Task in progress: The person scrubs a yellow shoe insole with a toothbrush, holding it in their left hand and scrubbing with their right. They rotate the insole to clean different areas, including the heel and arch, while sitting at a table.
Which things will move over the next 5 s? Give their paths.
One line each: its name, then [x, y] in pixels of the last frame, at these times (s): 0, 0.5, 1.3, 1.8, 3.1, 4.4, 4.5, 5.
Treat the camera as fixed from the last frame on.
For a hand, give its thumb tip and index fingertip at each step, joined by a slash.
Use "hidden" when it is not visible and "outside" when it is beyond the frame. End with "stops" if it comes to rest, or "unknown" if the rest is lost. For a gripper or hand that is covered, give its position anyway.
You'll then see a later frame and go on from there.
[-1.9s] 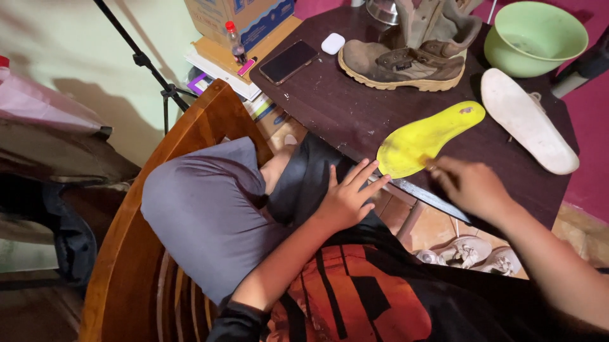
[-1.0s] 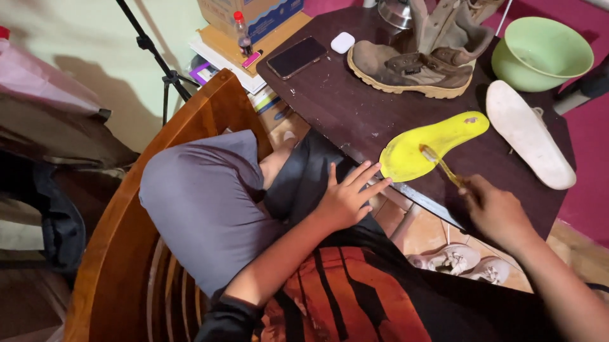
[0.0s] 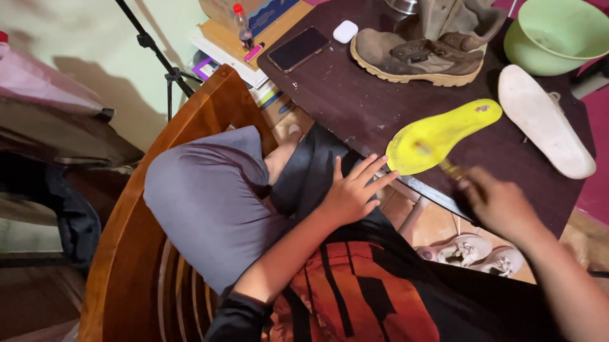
yellow shoe insole: [439, 136] [435, 136] [433, 136] [435, 136] [424, 148] [412, 159] stops
yellow toothbrush: [447, 167] [440, 172] [432, 177] [430, 180] [447, 169] [432, 183] [462, 161] [433, 177]
left hand: [376, 201]/[396, 174] [374, 203]/[394, 175] [375, 203]/[394, 174] [375, 203]/[395, 174] [384, 178]/[392, 178] [371, 209]/[392, 183] [370, 209]/[391, 184] [379, 185]/[373, 180]
right hand: [466, 189]/[459, 177] [463, 194]/[459, 179] [456, 200]/[456, 194] [452, 203]/[451, 196] [456, 202]/[461, 196] [457, 202]/[448, 190] [469, 193]/[468, 185] [455, 203]/[445, 193]

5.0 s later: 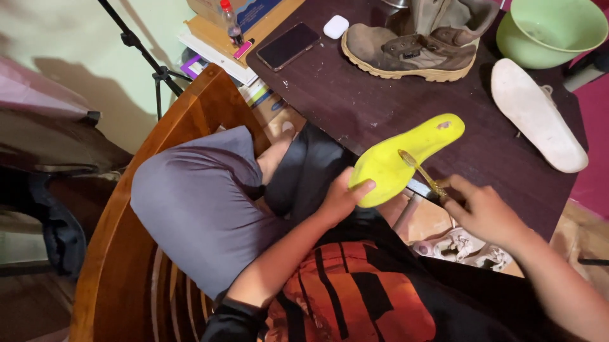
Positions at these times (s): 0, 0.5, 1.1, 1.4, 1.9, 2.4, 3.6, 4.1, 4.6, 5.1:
yellow shoe insole: [403, 157] [403, 172] [412, 174] [412, 175] [408, 177] [406, 183] [403, 181] [402, 179] [399, 179] [397, 175]
yellow toothbrush: [425, 176] [434, 172] [425, 190] [406, 195] [410, 192] [446, 173] [453, 175] [460, 169] stops
left hand: [372, 184]/[366, 180] [376, 191]/[372, 181] [388, 196]/[385, 188] [388, 196]/[383, 189] [382, 202]/[362, 200] [374, 199]/[359, 197] [372, 197]/[357, 196] [371, 195]/[358, 195] [370, 196]/[360, 194] [367, 192]/[352, 190]
right hand: [448, 201]/[438, 191] [448, 202]/[443, 190] [438, 209]/[433, 203] [433, 207]/[424, 195] [439, 210]/[427, 197] [453, 197]/[450, 183] [467, 191]/[467, 179] [475, 187]/[477, 177] [485, 185]/[482, 175] [480, 187]/[472, 175]

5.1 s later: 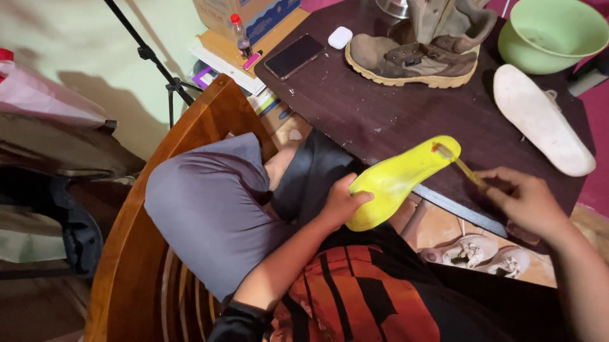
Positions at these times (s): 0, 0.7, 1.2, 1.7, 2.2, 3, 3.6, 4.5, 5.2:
yellow shoe insole: [401, 177] [367, 191] [370, 190] [370, 190] [371, 190] [373, 190] [387, 181] [394, 167] [397, 163]
yellow toothbrush: [466, 170] [436, 180] [449, 172] [457, 169] [453, 168] [428, 181] [423, 191] [458, 165] [432, 179]
left hand: [372, 194]/[357, 193] [336, 208]/[332, 199] [339, 207]/[334, 199] [340, 207]/[336, 199] [341, 207]/[336, 199] [345, 208]/[339, 201] [363, 199]/[350, 203] [355, 209]/[344, 175] [357, 219]/[349, 178]
right hand: [485, 189]/[476, 176] [462, 202]/[452, 188] [469, 196]/[460, 183] [468, 193]/[466, 180] [466, 191]/[462, 179] [451, 196]/[445, 181] [454, 201]/[444, 187] [477, 189]/[468, 175] [457, 192]/[445, 181]

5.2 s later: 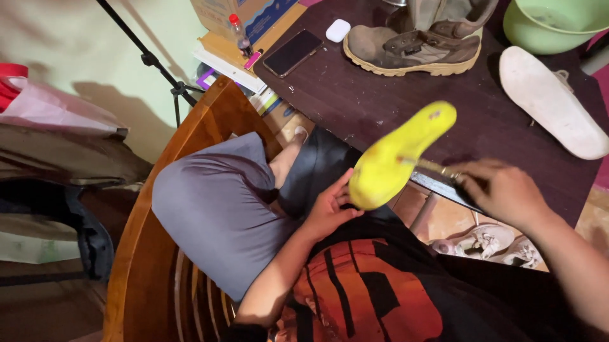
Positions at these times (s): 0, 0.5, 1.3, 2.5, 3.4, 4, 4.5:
yellow shoe insole: [399, 154] [395, 152] [394, 166] [396, 175] [396, 174] [402, 168] [418, 144]
yellow toothbrush: [435, 168] [423, 172] [471, 142] [483, 143] [447, 166] [458, 153] [463, 149]
left hand: [360, 212]/[351, 171] [363, 192]/[345, 163] [364, 206]/[359, 179] [360, 208]/[356, 178] [360, 208]/[357, 178] [367, 202]/[362, 173] [382, 169]/[377, 141]
right hand: [461, 181]/[448, 170] [448, 188]/[438, 177] [484, 171]/[476, 156] [496, 172]/[487, 156] [468, 188]/[453, 168] [476, 178]/[465, 158] [477, 165]/[475, 154]

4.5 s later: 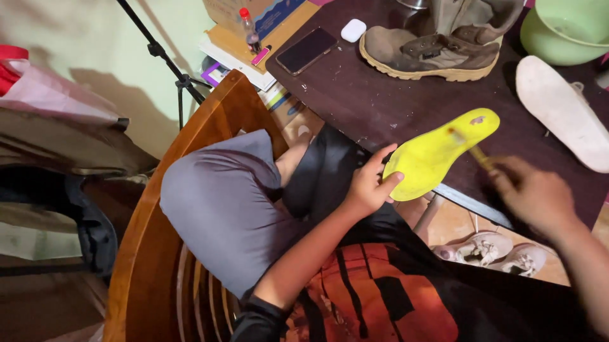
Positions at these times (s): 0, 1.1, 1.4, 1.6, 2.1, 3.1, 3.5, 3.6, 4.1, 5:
yellow shoe insole: [437, 151] [438, 146] [439, 147] [438, 148] [439, 148] [438, 148] [429, 140] stops
yellow toothbrush: [481, 158] [448, 181] [450, 178] [449, 188] [479, 167] [476, 181] [475, 177] [472, 177] [449, 185] [493, 162]
left hand: [399, 175]/[394, 146] [404, 187]/[402, 150] [402, 185]/[401, 152] [402, 184]/[401, 152] [400, 186]/[401, 151] [416, 198]/[410, 165] [414, 197]/[413, 162] [412, 198]/[413, 162] [410, 197]/[414, 163] [406, 196]/[413, 163]
right hand: [494, 175]/[492, 163] [477, 200]/[468, 184] [478, 200]/[469, 183] [474, 208]/[466, 191] [493, 200]/[491, 185] [491, 182]/[496, 178] [493, 180]/[504, 177] [488, 182]/[498, 179] [480, 185]/[477, 182] [511, 171]/[517, 171]

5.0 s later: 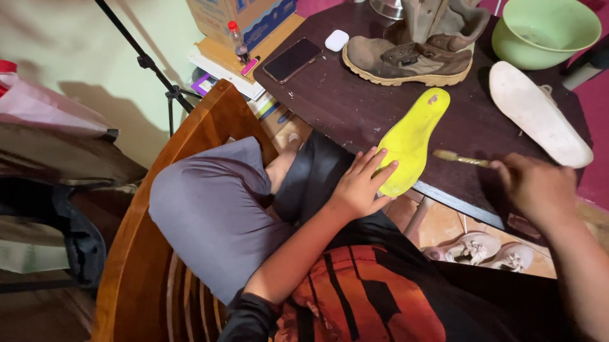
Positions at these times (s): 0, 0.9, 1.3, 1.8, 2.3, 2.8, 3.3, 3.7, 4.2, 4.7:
yellow toothbrush: [472, 161] [444, 181] [451, 172] [424, 191] [451, 174] [417, 192] [453, 176] [438, 175] [433, 183] [411, 161]
left hand: [392, 195]/[396, 164] [383, 198]/[396, 175] [390, 200]/[398, 173] [389, 200]/[399, 174] [391, 200]/[399, 172] [392, 199]/[398, 171] [393, 198]/[398, 171] [393, 198]/[399, 171] [392, 200]/[390, 161] [393, 204]/[386, 153]
right hand: [488, 169]/[494, 169] [471, 179]/[470, 175] [470, 177]/[470, 173] [447, 189]/[444, 184] [470, 179]/[469, 176] [442, 192]/[442, 187] [473, 179]/[478, 176] [462, 181]/[460, 178] [455, 186]/[456, 182] [408, 148]/[432, 146]

